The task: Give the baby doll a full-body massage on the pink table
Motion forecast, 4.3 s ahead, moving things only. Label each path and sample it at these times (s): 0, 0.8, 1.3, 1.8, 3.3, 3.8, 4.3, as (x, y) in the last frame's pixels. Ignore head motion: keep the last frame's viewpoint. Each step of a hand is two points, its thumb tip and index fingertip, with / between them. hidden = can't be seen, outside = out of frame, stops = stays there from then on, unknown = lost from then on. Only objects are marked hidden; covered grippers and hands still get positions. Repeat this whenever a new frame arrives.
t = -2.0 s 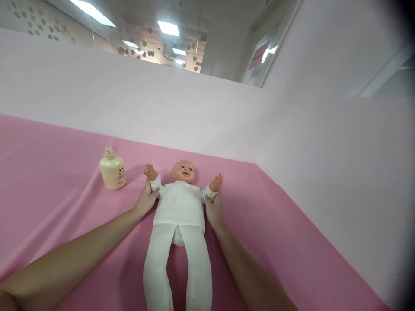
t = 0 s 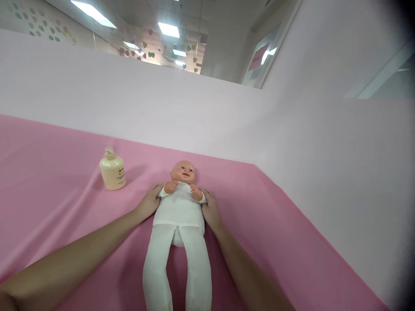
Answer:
left hand: (158, 197)/(170, 184) (159, 197)/(170, 183) (159, 186)/(154, 181) (160, 188)/(156, 181) (162, 187)/(157, 183) (160, 191)/(155, 181) (162, 196)/(165, 180)

